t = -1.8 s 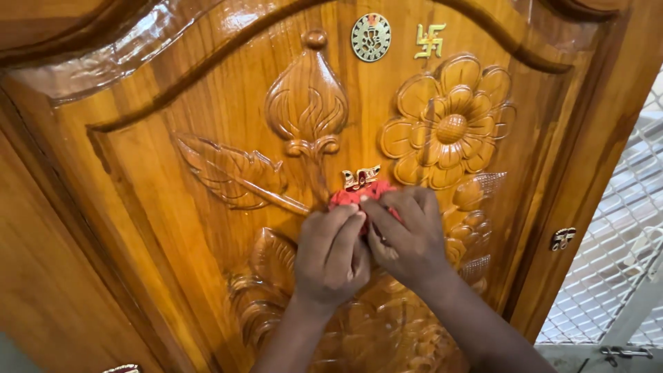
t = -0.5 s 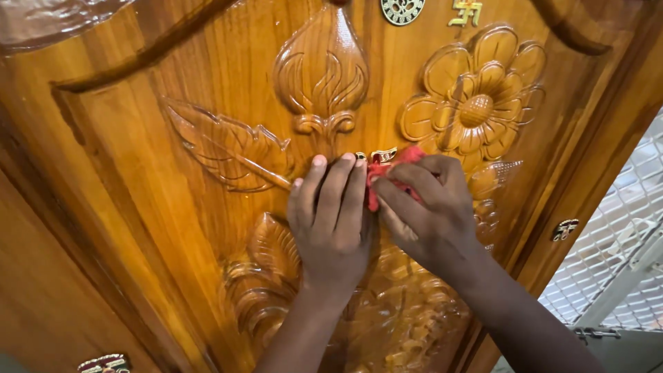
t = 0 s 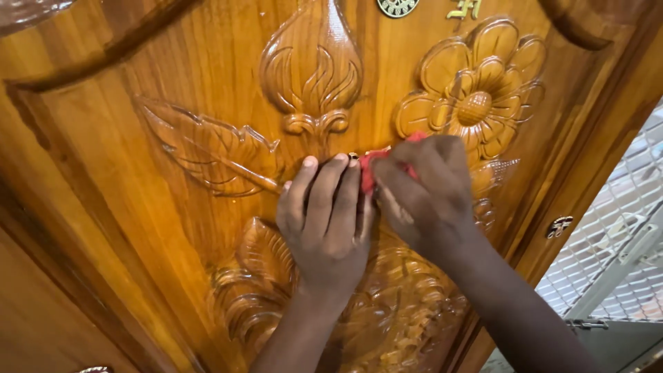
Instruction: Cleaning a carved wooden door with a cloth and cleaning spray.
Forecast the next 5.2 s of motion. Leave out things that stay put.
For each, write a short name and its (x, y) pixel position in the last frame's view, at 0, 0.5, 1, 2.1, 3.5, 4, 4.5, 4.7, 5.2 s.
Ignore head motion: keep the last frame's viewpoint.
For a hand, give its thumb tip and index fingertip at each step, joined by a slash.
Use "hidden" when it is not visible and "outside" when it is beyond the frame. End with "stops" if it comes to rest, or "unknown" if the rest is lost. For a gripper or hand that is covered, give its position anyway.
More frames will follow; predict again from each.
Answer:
red cloth: (383, 169) (379, 166) (379, 166) (389, 160) (218, 189) (132, 103) outside outside hidden
left hand: (364, 188)/(355, 164) (362, 183)/(353, 160) (364, 187)/(354, 165) (367, 190)/(355, 165) (246, 234)/(207, 198) outside unknown
right hand: (379, 178)/(375, 167) (386, 177)/(381, 163) (385, 174)/(384, 163) (391, 187)/(385, 168) (274, 231)/(222, 198) outside unknown

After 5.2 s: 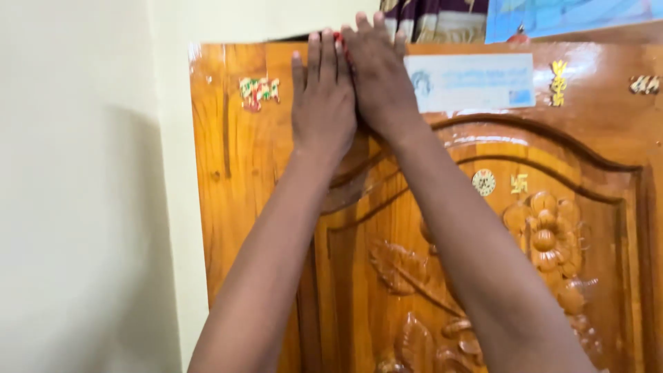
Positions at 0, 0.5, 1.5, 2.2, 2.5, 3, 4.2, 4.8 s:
red cloth: (341, 47) (366, 45) (327, 107) (243, 115) (205, 119) (310, 44) (441, 45) (517, 95)
left hand: (344, 87)/(336, 39) (355, 77)/(352, 37) (320, 155)/(321, 116) (210, 135)/(171, 88) (214, 183)/(195, 136) (338, 113)/(318, 65) (464, 93)/(442, 55) (514, 149)/(506, 111)
right hand: (351, 62)/(345, 30) (370, 66)/(359, 32) (339, 127)/(326, 94) (181, 104)/(158, 79) (205, 152)/(181, 123) (331, 71)/(321, 42) (458, 68)/(454, 37) (518, 121)/(523, 98)

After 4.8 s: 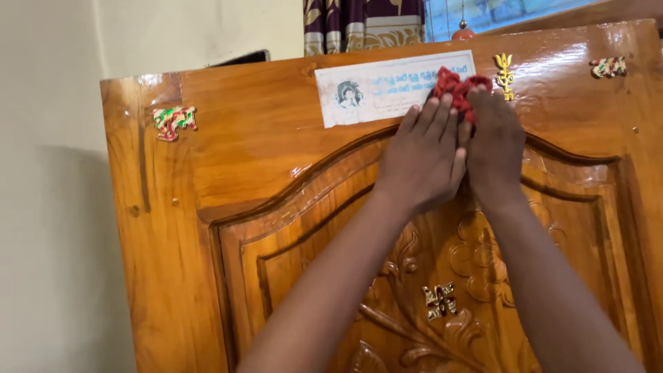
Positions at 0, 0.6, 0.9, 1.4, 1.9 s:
red cloth: (459, 91) (266, 184) (266, 193) (425, 125) (524, 147)
left hand: (460, 151)/(449, 110) (272, 262)/(255, 215) (289, 254)/(251, 205) (402, 175)/(412, 130) (571, 188)/(568, 152)
right hand: (467, 119)/(469, 94) (266, 209)/(252, 189) (278, 224)/(266, 213) (440, 162)/(420, 140) (574, 177)/(564, 163)

